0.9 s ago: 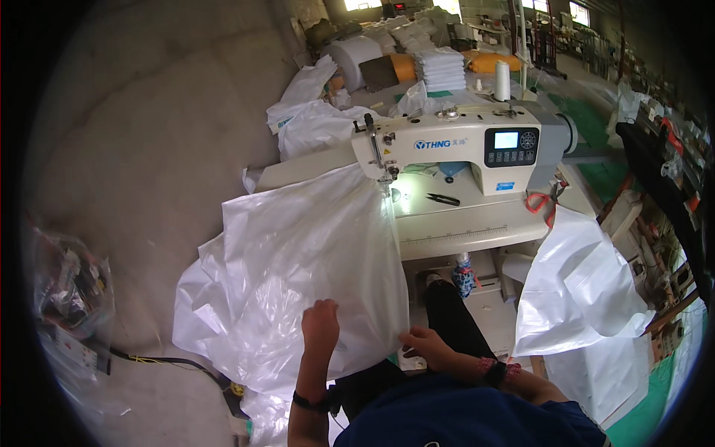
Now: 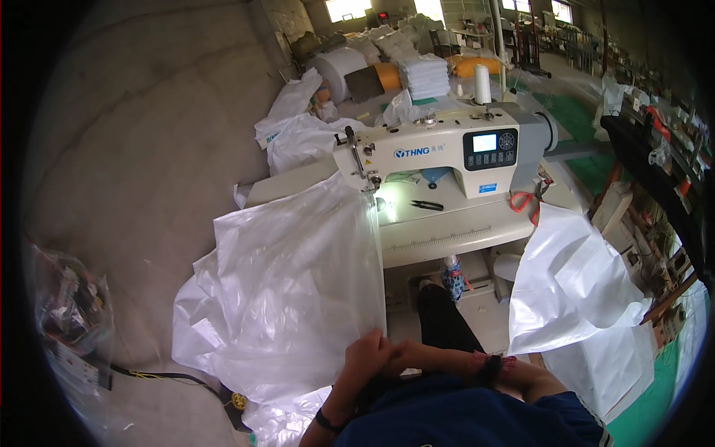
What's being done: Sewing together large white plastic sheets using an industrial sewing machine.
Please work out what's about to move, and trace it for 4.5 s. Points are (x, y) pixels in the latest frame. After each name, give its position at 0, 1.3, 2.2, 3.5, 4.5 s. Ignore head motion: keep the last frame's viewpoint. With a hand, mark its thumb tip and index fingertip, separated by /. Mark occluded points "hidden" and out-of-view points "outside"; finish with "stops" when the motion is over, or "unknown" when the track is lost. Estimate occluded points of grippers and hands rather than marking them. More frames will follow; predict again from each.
large white plastic sheet: (296, 285) (291, 275) (290, 255) (288, 252) (281, 243)
left hand: (386, 340)/(379, 346) (387, 333)/(383, 337) (377, 320)/(371, 323) (378, 302)/(377, 299) (368, 247)/(368, 240)
right hand: (387, 363)/(384, 363) (380, 274)/(386, 248) (379, 274)/(386, 248) (382, 266)/(388, 245) (375, 229)/(377, 229)

